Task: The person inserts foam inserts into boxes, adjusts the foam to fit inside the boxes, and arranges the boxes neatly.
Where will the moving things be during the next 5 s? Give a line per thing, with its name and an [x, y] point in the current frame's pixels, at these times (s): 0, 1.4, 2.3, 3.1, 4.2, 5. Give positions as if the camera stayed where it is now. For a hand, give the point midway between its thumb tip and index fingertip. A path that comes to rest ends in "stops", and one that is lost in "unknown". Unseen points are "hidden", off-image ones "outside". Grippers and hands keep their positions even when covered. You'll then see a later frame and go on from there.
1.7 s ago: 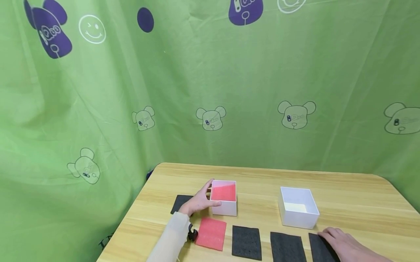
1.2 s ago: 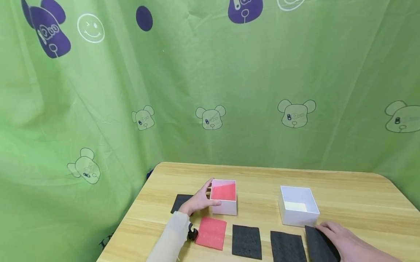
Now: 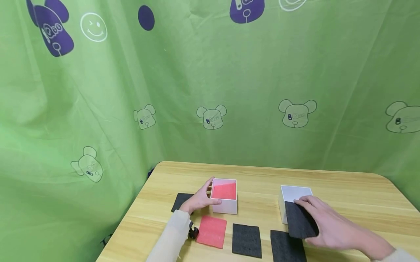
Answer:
black foam square: [300, 221] [253, 195] [234, 188] [227, 189] [222, 188] [222, 188]
right hand: [307, 217] [261, 193] [243, 187] [236, 189] [231, 190] [231, 188]

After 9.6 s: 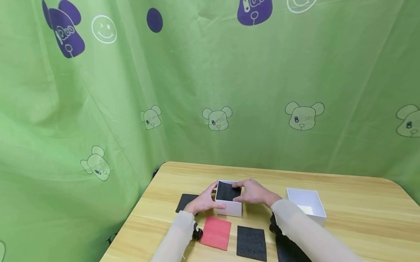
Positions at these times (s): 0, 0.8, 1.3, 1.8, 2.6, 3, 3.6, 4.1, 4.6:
right hand: [242, 192] [260, 188] [280, 210] [291, 228] [297, 248] stops

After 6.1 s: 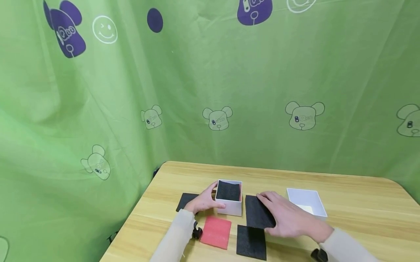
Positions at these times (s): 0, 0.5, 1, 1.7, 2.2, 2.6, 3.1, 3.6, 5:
black foam square: [260, 213] [247, 199] [241, 194] [234, 190] [230, 189] stops
right hand: [269, 209] [258, 197] [253, 192] [246, 188] [242, 189] [239, 189] [237, 189] [237, 189] [243, 189]

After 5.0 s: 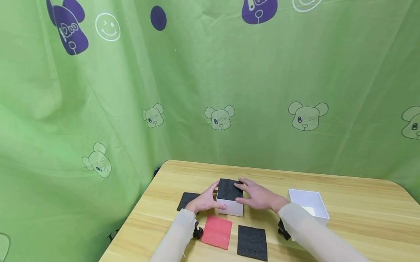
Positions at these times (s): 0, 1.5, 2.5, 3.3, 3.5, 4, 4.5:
right hand: [245, 190] [235, 190] unknown

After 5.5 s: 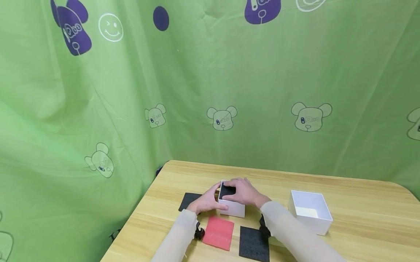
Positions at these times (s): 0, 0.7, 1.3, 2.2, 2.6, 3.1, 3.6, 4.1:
left hand: [237, 192] [238, 193] [237, 193] [238, 193] [238, 192] [238, 192] [231, 192] [214, 196]
right hand: [233, 190] [240, 190] [247, 191] [248, 191] [247, 192] [247, 190] [258, 183] [302, 190]

